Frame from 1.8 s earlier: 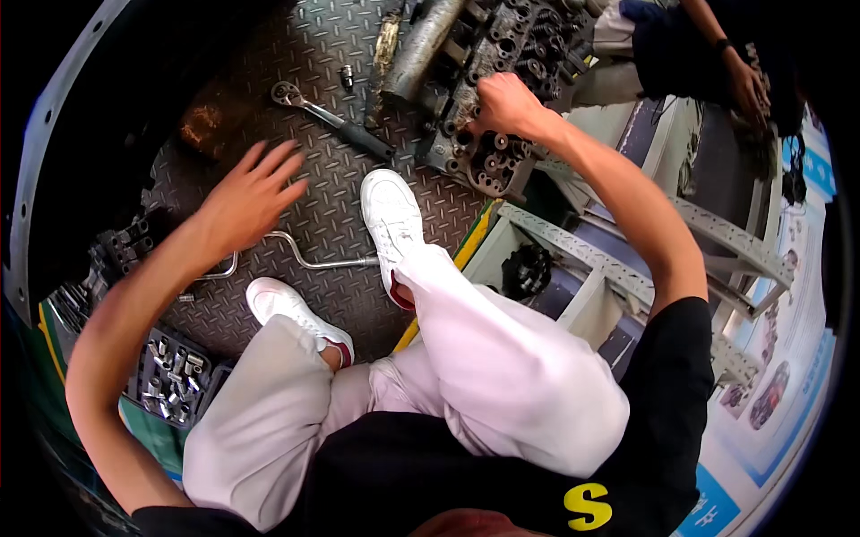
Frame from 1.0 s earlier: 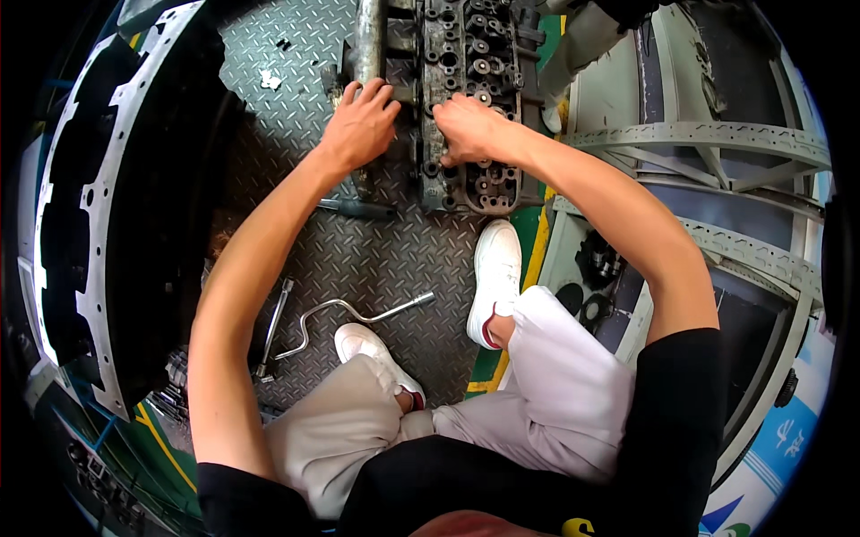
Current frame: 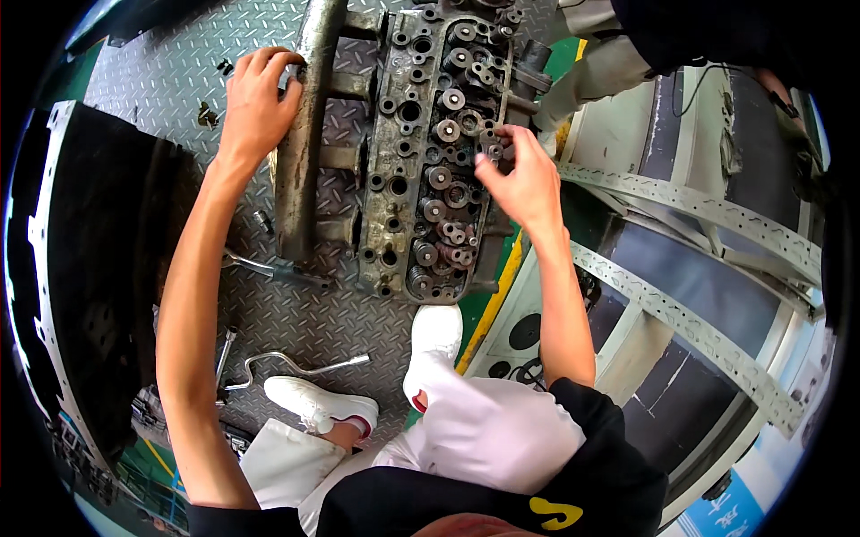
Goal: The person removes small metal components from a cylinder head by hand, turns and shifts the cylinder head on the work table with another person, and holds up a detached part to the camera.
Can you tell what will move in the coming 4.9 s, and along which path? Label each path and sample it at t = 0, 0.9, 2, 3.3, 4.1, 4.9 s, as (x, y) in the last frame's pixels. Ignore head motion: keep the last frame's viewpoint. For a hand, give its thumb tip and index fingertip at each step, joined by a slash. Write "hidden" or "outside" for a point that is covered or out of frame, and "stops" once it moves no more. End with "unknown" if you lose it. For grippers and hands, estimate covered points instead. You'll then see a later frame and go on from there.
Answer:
small metal rocker shaft bracket: (494, 146) (498, 153) (516, 226) (509, 263) (495, 272) (498, 258)
right hand: (484, 158)/(504, 133) (485, 153)/(507, 148) (485, 215)/(508, 212) (530, 252)/(502, 249) (485, 281)/(496, 254) (477, 259)/(494, 225)

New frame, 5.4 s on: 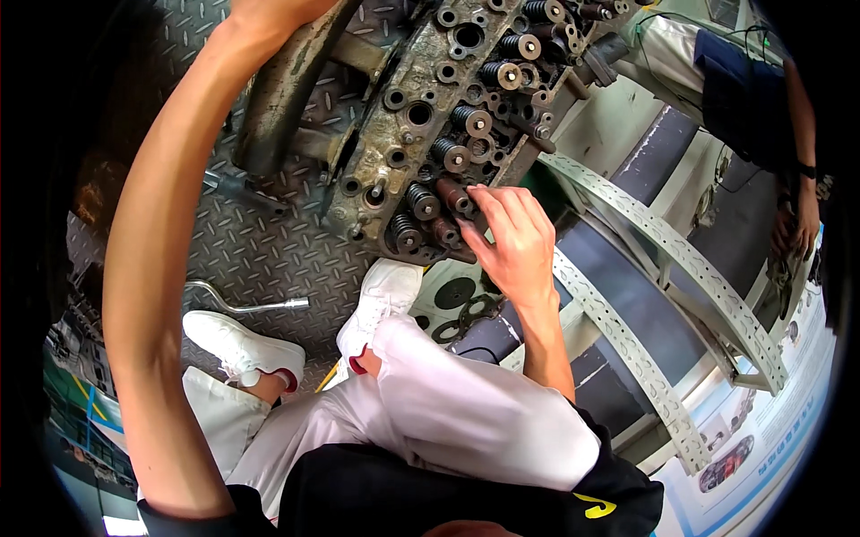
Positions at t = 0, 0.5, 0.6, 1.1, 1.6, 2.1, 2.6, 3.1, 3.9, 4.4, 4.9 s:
small metal rocker shaft bracket: (481, 223) (480, 213) (484, 216) (486, 214) (476, 216) (476, 217) (480, 215) (481, 195) (459, 213) (457, 207) (468, 202)
right hand: (471, 225)/(478, 192) (471, 221)/(480, 189) (472, 219)/(480, 188) (472, 217)/(486, 188) (475, 225)/(471, 191) (475, 223)/(473, 192) (477, 221)/(477, 190) (469, 208)/(479, 184) (447, 209)/(462, 197) (445, 202)/(471, 192) (453, 198)/(482, 189)

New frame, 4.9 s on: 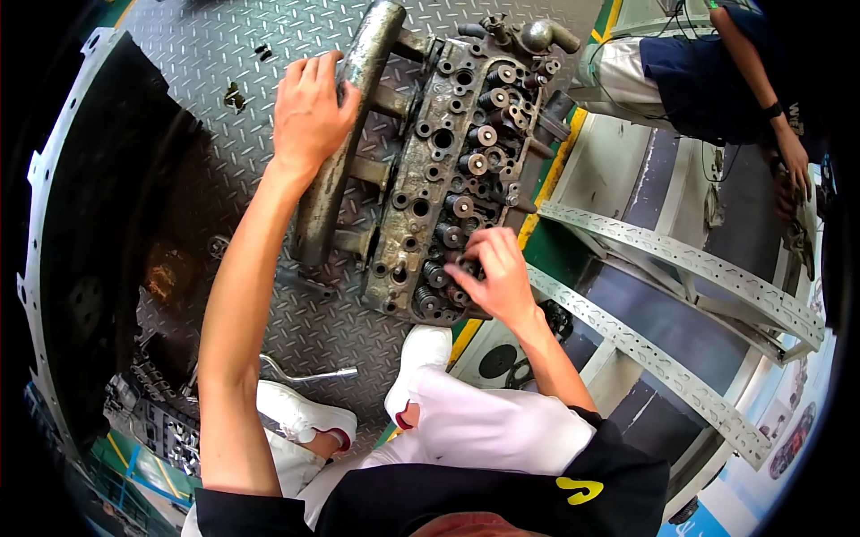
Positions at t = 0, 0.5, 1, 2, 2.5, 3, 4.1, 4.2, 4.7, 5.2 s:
small metal rocker shaft bracket: (469, 267) (481, 252) (469, 261) (466, 269) (468, 261) (463, 273) (464, 272) (473, 267) (472, 260) (469, 276)
left hand: (347, 79)/(339, 55) (346, 78)/(336, 56) (349, 77)/(335, 48) (352, 79)/(335, 45) (353, 80)/(331, 46) (353, 79)/(331, 45) (352, 81)/(322, 70) (353, 81)/(322, 73) (361, 80)/(325, 85) (349, 82)/(317, 88)

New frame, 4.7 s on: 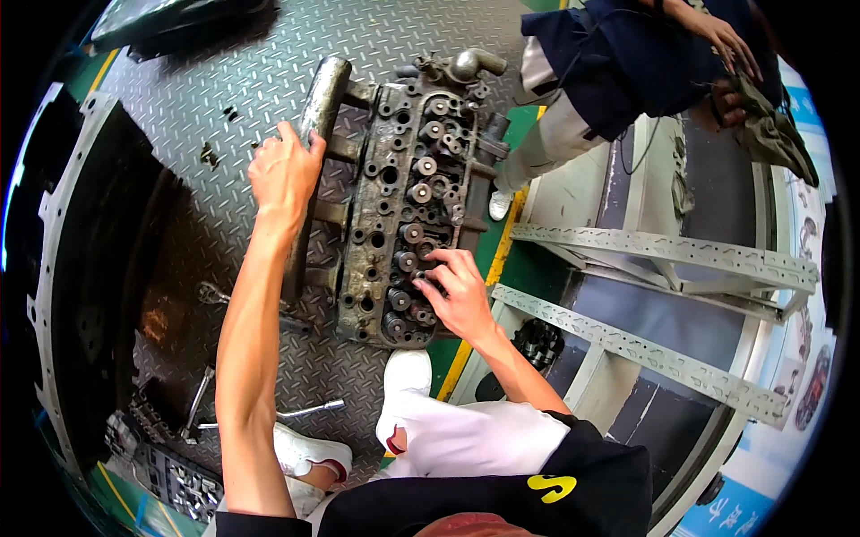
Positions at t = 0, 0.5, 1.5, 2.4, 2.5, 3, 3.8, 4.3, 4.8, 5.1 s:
left hand: (315, 133)/(286, 141) (306, 136)/(280, 144) (307, 134)/(282, 140) (301, 136)/(277, 134) (301, 137)/(277, 133) (301, 137)/(277, 132) (305, 137)/(275, 124) (295, 137)/(273, 133) (294, 134)/(282, 140) (295, 138)/(280, 147)
right hand: (422, 286)/(435, 278) (421, 303)/(430, 288) (473, 80)/(495, 52) (508, 64)/(498, 64) (509, 64)/(499, 64) (520, 61)/(504, 63) (505, 62)/(495, 51) (503, 59)/(489, 51) stops

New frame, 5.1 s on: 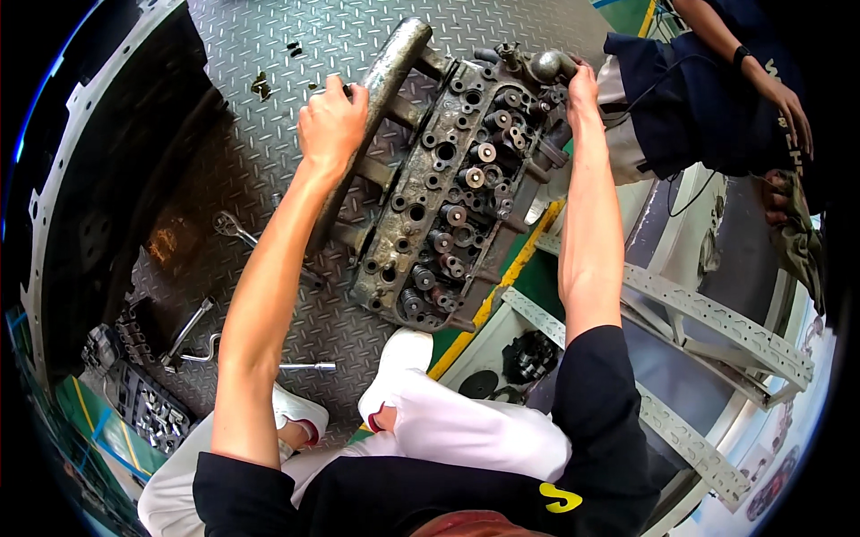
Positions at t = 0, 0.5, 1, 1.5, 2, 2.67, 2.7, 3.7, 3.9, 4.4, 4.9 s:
right hand: (577, 66)/(564, 55) (579, 67)/(568, 54) (580, 65)/(569, 54) (576, 66)/(565, 54) (578, 64)/(567, 56) (574, 147)/(594, 133) (576, 147)/(595, 134) (548, 108)/(559, 90) (545, 107)/(559, 90) (545, 108)/(561, 92) (546, 113)/(566, 101)

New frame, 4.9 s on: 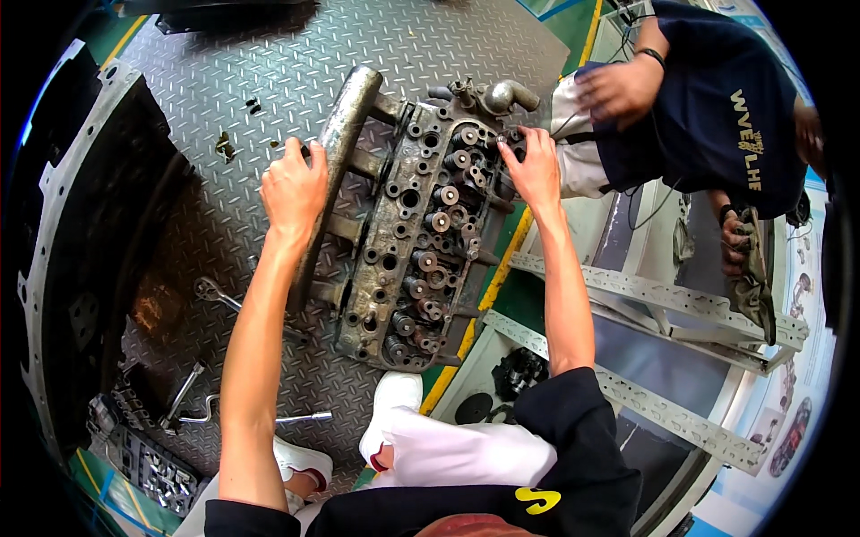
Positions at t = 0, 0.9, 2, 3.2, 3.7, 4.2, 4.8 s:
left hand: (314, 143)/(298, 155) (314, 144)/(298, 156) (313, 144)/(297, 155) (313, 126)/(300, 126) (300, 124)/(296, 105) (307, 124)/(292, 128) (309, 138)/(298, 154)
right hand: (505, 144)/(523, 129) (499, 141)/(501, 113) (485, 128)/(487, 120) unknown

